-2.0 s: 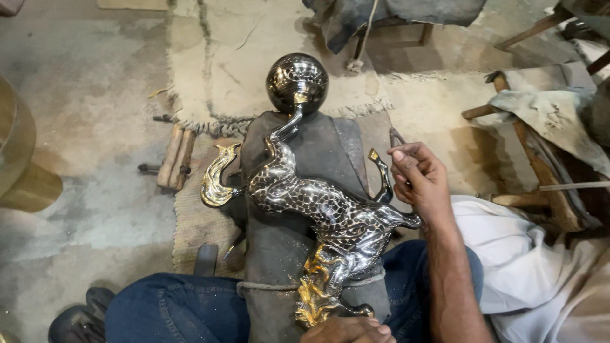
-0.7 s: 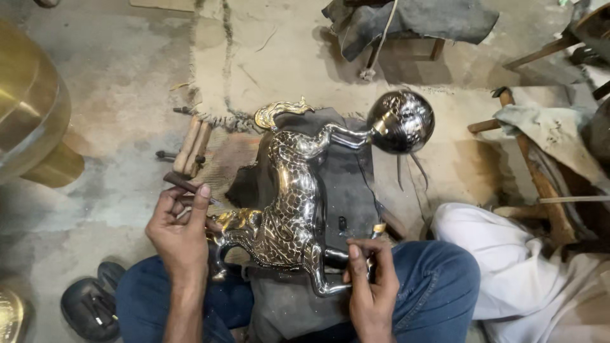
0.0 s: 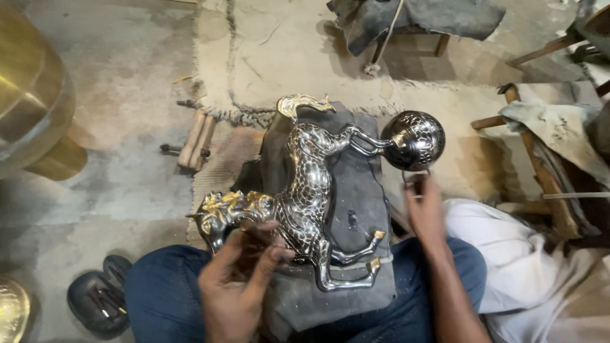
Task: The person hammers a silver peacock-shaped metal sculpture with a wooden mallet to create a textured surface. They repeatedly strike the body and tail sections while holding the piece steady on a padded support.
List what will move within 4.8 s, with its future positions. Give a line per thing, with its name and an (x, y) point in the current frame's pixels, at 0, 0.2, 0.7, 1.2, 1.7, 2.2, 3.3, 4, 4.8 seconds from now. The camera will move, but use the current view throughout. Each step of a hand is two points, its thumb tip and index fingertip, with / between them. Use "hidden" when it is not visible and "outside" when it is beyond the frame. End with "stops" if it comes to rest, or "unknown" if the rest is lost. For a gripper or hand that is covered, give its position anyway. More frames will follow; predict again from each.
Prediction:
flat wooden mallet stick: (399, 225) (406, 222) (424, 213) (443, 204) (399, 212) (409, 214) (409, 223) (406, 227) (413, 228)
small metal chisel: (267, 238) (277, 240) (299, 234) (308, 232) (314, 232) (316, 244) hidden (312, 245) (315, 246)
left hand: (276, 248)/(271, 224) (290, 248)/(284, 225) (313, 250)/(306, 228) (316, 253)/(315, 226) (321, 256)/(322, 235) (322, 258)/(322, 245) (320, 262)/(324, 239) (319, 264)/(320, 243) (321, 269)/(323, 245)
right hand: (400, 177)/(406, 173) (377, 187)/(380, 162) (341, 182)/(338, 175) (418, 201)/(436, 195) (392, 210)/(388, 189) (413, 208)/(415, 199) (411, 222)/(414, 205) (414, 230)/(414, 210) (419, 226)/(419, 213)

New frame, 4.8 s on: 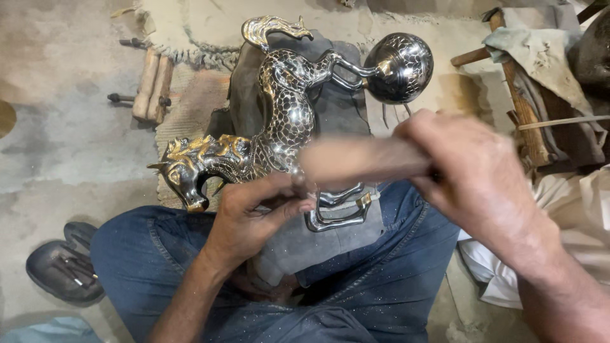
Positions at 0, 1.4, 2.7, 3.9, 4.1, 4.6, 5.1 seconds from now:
flat wooden mallet stick: (405, 157) (410, 164) (378, 150) (381, 152) (376, 148) (377, 147) (371, 162)
left hand: (307, 210)/(307, 185) (307, 211)/(312, 190) (311, 216)/(313, 191) (305, 217)/(305, 195) (306, 218)/(305, 198) (305, 218)/(305, 190) (309, 221)/(310, 199)
right hand: (411, 156)/(412, 141) (409, 168)/(421, 146) (383, 153)/(379, 131) (385, 150)/(386, 134) (394, 156)/(390, 132) (398, 154)/(397, 136) (387, 163)/(386, 142)

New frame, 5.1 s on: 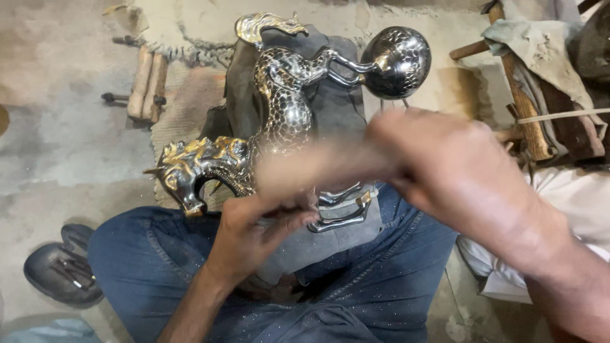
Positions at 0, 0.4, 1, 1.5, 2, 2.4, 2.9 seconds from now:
flat wooden mallet stick: (372, 160) (380, 177) (388, 181) (391, 177) (377, 192) (370, 188) (387, 187)
left hand: (309, 221)/(310, 198) (295, 230)/(293, 209) (295, 227)/(299, 202) (292, 227)/(297, 203) (290, 228)/(298, 208) (290, 234)/(298, 213) (290, 239)/(290, 218)
right hand: (388, 161)/(387, 140) (394, 185)/(381, 155) (393, 178)/(383, 150) (400, 175)/(383, 153) (387, 178)/(377, 154) (383, 181)/(379, 159) (388, 184)/(384, 160)

